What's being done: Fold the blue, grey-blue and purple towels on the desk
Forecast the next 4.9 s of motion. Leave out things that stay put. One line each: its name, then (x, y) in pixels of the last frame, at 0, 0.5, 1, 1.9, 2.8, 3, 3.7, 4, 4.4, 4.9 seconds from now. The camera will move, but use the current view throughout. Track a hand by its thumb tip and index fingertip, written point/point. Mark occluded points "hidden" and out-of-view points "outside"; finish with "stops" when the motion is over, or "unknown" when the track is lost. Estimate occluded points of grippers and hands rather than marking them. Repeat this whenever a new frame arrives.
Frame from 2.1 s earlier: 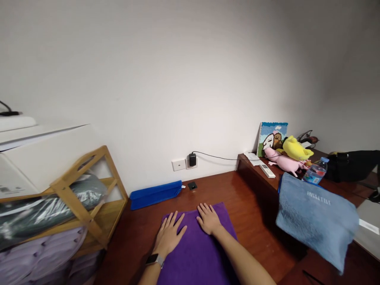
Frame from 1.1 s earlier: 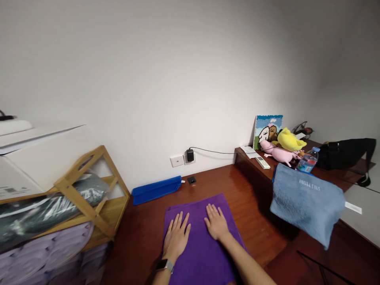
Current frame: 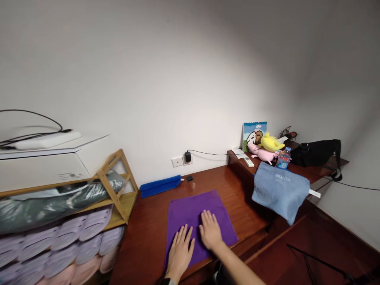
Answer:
left hand: (191, 240)/(191, 228) (181, 256)/(178, 241) (193, 251)/(191, 235) (185, 229)/(179, 218) (186, 211)/(181, 203) (185, 210)/(181, 203) (186, 216)/(183, 207) (185, 209)/(184, 202) (184, 208)/(181, 201) (188, 204)/(189, 198)
right hand: (200, 225)/(201, 213) (224, 226)/(224, 215) (201, 241)/(202, 227) (216, 209)/(219, 201) (212, 197)/(215, 191) (213, 196)/(215, 190) (209, 202)/(210, 195) (201, 198)/(201, 192) (210, 195)/(212, 189) (190, 202)/(190, 195)

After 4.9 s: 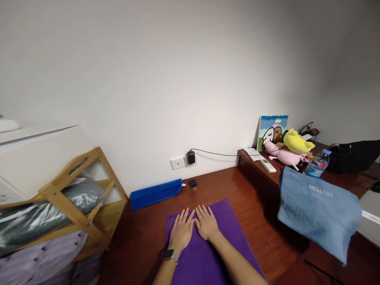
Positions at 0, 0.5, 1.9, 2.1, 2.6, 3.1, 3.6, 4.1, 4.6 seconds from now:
left hand: (192, 220)/(192, 210) (182, 226)/(182, 214) outside/(193, 262) (196, 278)/(192, 255) (190, 231)/(191, 219) (191, 225)/(186, 214) (191, 222)/(186, 212) (181, 240)/(178, 227) (178, 248)/(178, 231)
right hand: (195, 218)/(195, 207) (222, 212)/(223, 201) (245, 253)/(246, 235) (227, 259)/(227, 237) (195, 223)/(195, 210) (201, 217)/(202, 205) (216, 212)/(217, 200) (198, 225)/(197, 214) (207, 223)/(210, 209)

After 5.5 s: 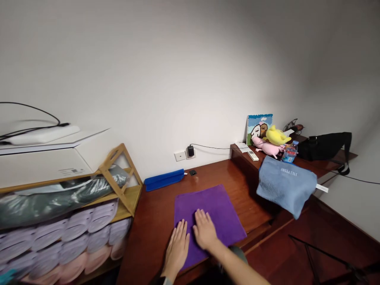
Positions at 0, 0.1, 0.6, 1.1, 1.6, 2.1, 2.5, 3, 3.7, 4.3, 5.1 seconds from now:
left hand: (186, 236)/(187, 222) (186, 243)/(188, 229) (188, 244)/(187, 230) (186, 209)/(186, 202) (187, 207)/(185, 199) (189, 207)/(189, 200) (190, 206)/(188, 198) (187, 227)/(185, 216) (190, 243)/(188, 230) (189, 243)/(188, 230) (189, 218)/(189, 209)
right hand: (194, 224)/(195, 212) (186, 237)/(187, 224) (229, 217)/(231, 207) (188, 205)/(189, 197) (219, 188)/(221, 183) (192, 200)/(193, 192) (220, 188)/(222, 183) (207, 211)/(209, 202) (203, 229)/(203, 217) (192, 239)/(192, 225) (195, 213)/(196, 204)

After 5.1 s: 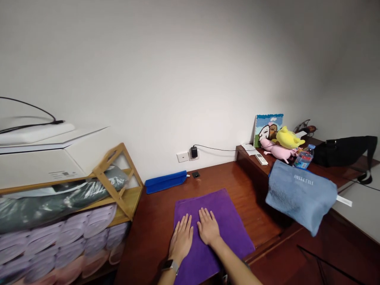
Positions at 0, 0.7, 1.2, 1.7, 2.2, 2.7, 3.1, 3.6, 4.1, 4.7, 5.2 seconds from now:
left hand: (191, 225)/(191, 214) (189, 210)/(190, 202) (189, 210)/(188, 201) (189, 210)/(188, 202) (190, 210)/(188, 201) (189, 208)/(187, 200) (196, 248)/(197, 232) (199, 249)/(198, 233) (192, 236)/(189, 223) (194, 210)/(192, 201) (183, 214)/(176, 209)
right hand: (198, 220)/(199, 209) (191, 205)/(192, 196) (228, 192)/(231, 187) (202, 202)/(203, 193) (206, 205)/(208, 195) (234, 206)/(236, 198) (203, 237)/(203, 223) (222, 233)/(221, 219) (216, 216)/(216, 206) (202, 203)/(203, 194) (226, 195)/(228, 190)

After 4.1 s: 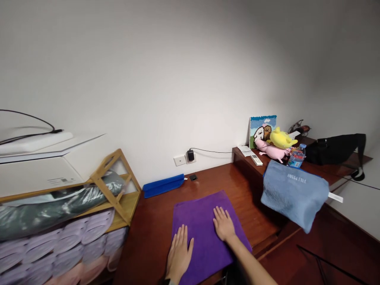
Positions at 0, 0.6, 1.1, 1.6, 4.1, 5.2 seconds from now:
purple towel: (205, 231) (205, 231) (204, 230) (216, 231) hidden hidden
left hand: (190, 239)/(187, 226) (192, 213)/(190, 204) (180, 218)/(173, 213) unknown
right hand: (213, 218)/(213, 209) (199, 206)/(200, 197) (223, 197)/(225, 193) (234, 198)/(233, 199) unknown

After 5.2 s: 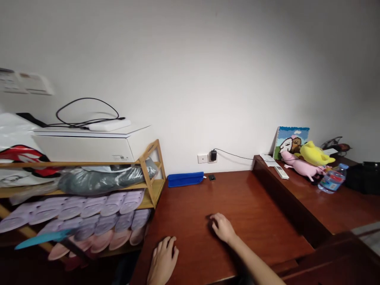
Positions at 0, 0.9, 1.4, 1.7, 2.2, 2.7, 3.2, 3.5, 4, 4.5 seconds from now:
blue towel: (185, 179) (184, 181) (194, 177) (198, 184) (203, 207) outside (247, 267) (209, 248) (205, 241) (205, 209)
right hand: (215, 223)/(209, 221) (198, 183)/(195, 182) (193, 154)/(191, 154) (198, 138)/(198, 139) (214, 139)/(219, 138) (241, 150)/(243, 148) (255, 144)/(254, 143) (274, 134)/(270, 132) (270, 129)/(261, 130) (243, 126)/(239, 126)

